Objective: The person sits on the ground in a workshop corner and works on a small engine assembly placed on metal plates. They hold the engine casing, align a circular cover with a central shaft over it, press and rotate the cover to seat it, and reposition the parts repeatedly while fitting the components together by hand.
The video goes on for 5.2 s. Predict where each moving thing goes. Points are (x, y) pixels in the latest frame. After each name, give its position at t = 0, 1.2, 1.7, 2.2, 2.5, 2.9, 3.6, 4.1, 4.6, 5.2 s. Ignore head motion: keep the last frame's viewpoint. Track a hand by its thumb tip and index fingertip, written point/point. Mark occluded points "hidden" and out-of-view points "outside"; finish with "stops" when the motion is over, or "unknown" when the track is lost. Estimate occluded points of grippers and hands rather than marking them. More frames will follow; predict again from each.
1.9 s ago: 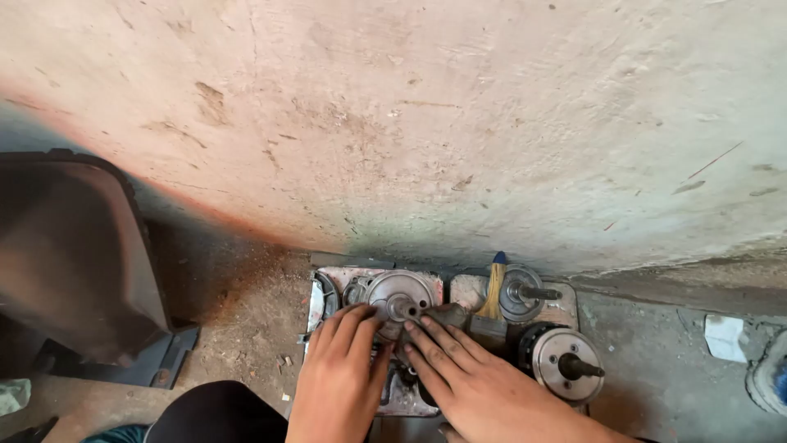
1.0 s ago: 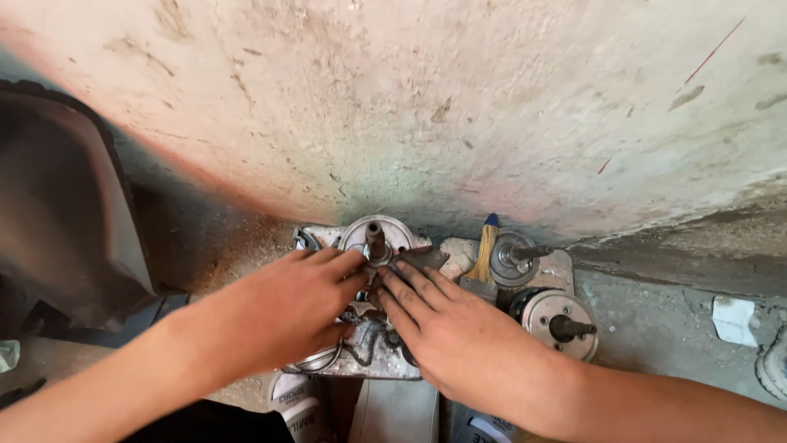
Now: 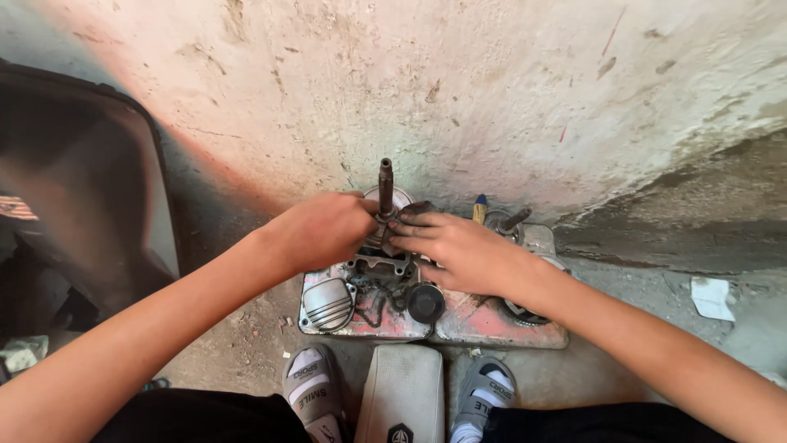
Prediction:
dark piece of sandpaper: (408, 219) (406, 227) (405, 224) (403, 241) (404, 230) (407, 221) (407, 222) (405, 223) (398, 232) (399, 225)
left hand: (353, 236)/(353, 239) (353, 252)/(357, 239) stops
right hand: (424, 273)/(393, 243) (422, 266)/(404, 241) (423, 265)/(400, 236) (421, 285)/(396, 255) (421, 270)/(399, 241) (424, 265)/(404, 230) (425, 268)/(403, 233) (419, 267)/(399, 232) (417, 275)/(390, 241) (418, 268)/(400, 233)

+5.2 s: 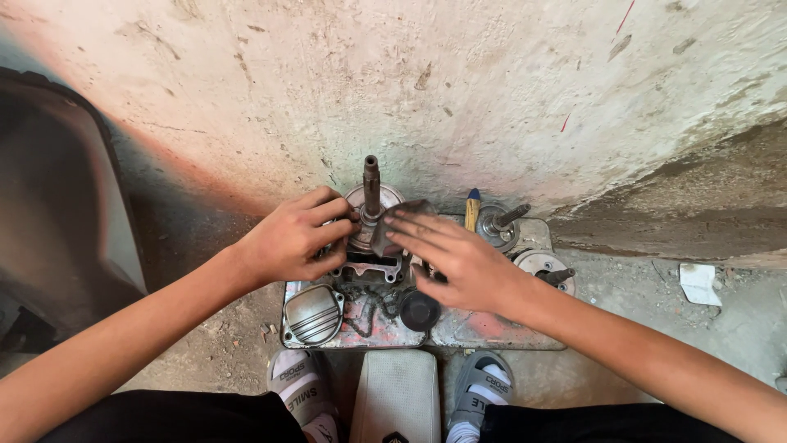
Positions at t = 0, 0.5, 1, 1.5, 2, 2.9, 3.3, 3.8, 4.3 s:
left hand: (342, 252)/(346, 234) (343, 248)/(347, 233) (343, 248)/(347, 233) (342, 246)/(349, 233) (343, 246)/(348, 233) (342, 245)/(353, 231) (347, 238)/(353, 223) (387, 210)/(382, 170) (373, 211)/(368, 179)

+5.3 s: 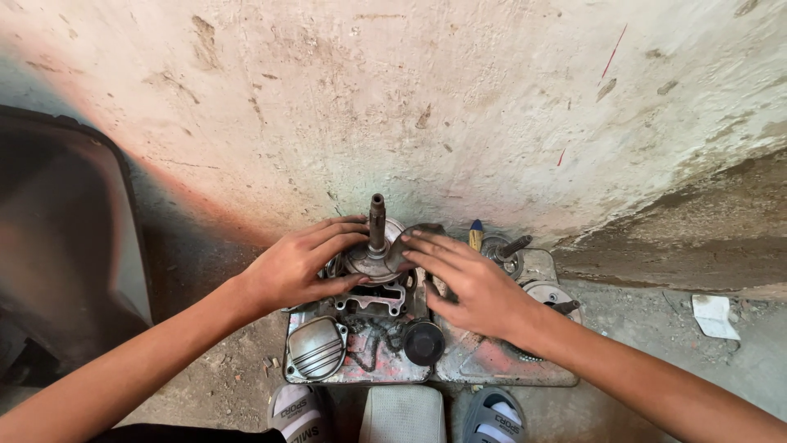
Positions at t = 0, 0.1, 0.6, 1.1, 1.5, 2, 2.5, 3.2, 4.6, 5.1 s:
dark piece of sandpaper: (409, 242) (408, 245) (399, 263) (399, 261) (407, 243) (410, 246) (402, 256) (400, 245) (394, 256) (404, 246)
left hand: (361, 284)/(369, 239) (360, 282)/(366, 241) (357, 280)/(364, 245) (356, 281)/(367, 249) (359, 280)/(366, 247) (359, 282)/(365, 247) (357, 281)/(364, 247) (357, 279)/(363, 250) (354, 285)/(360, 257) (357, 292)/(360, 256)
right hand: (429, 290)/(407, 252) (426, 291)/(405, 256) (425, 312)/(395, 278) (421, 305)/(398, 271) (424, 293)/(403, 255) (429, 298)/(406, 253) (425, 304)/(400, 264) (437, 302)/(401, 258) (422, 312)/(397, 261) (429, 304)/(404, 253)

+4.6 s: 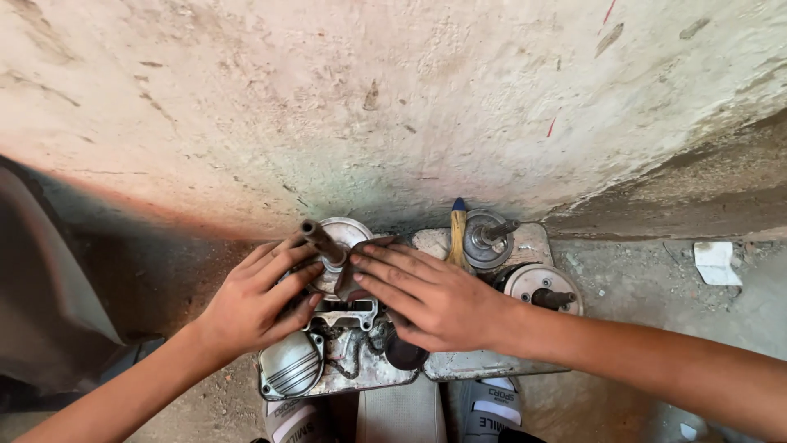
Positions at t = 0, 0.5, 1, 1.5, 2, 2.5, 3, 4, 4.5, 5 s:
dark piece of sandpaper: (358, 263) (367, 253) (364, 266) (359, 264) (357, 266) (362, 255) (365, 251) (371, 249) stops
left hand: (317, 299)/(319, 268) (320, 309)/(318, 269) (319, 311)/(315, 274) (318, 302)/(318, 265) (317, 308)/(316, 269) (316, 309)/(314, 268) (304, 315)/(317, 266) (300, 314)/(316, 267) (310, 304)/(315, 259) (337, 284)/(325, 257)
right hand: (396, 322)/(360, 271) (403, 314)/(366, 264) (400, 322)/(360, 279) (399, 319)/(358, 274) (400, 311)/(361, 277) (401, 296)/(364, 266) (403, 297)/(365, 262) (393, 292)/(360, 264) (399, 300)/(363, 267) (399, 309)/(364, 274)

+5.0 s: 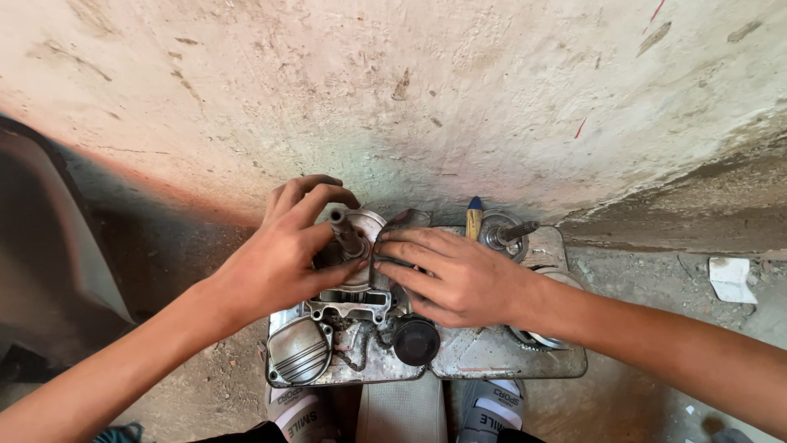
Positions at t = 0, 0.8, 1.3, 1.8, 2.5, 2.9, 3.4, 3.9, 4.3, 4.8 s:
left hand: (355, 270)/(344, 242) (349, 275)/(347, 236) (348, 272)/(350, 234) (346, 272)/(352, 231) (338, 273)/(341, 240) (344, 277)/(353, 236) stops

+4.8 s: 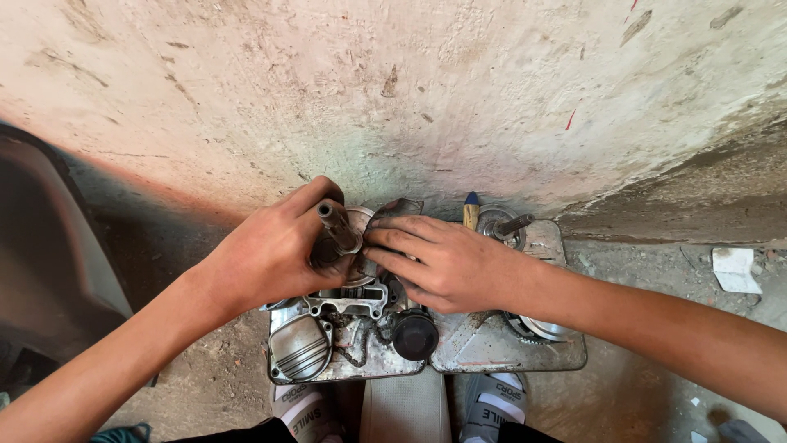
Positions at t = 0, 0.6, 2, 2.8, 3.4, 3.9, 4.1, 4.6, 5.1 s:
dark piece of sandpaper: (389, 220) (388, 221) (387, 221) (392, 224) (393, 225) (385, 244) (389, 219) (390, 225) (382, 241)
left hand: (345, 272)/(340, 224) (345, 271)/(331, 235) (340, 268)/(335, 238) (345, 262)/(337, 219) (347, 264)/(343, 228) (344, 300)/(352, 210) (343, 307)/(344, 207) (341, 291)/(342, 190) (336, 290)/(338, 193)
right hand: (409, 291)/(371, 249) (410, 292)/(370, 249) (410, 299)/(368, 249) (411, 289)/(378, 254) (407, 292)/(377, 257) (410, 300)/(376, 273) (409, 269)/(381, 240) (405, 273)/(375, 245) (395, 291)/(369, 260)

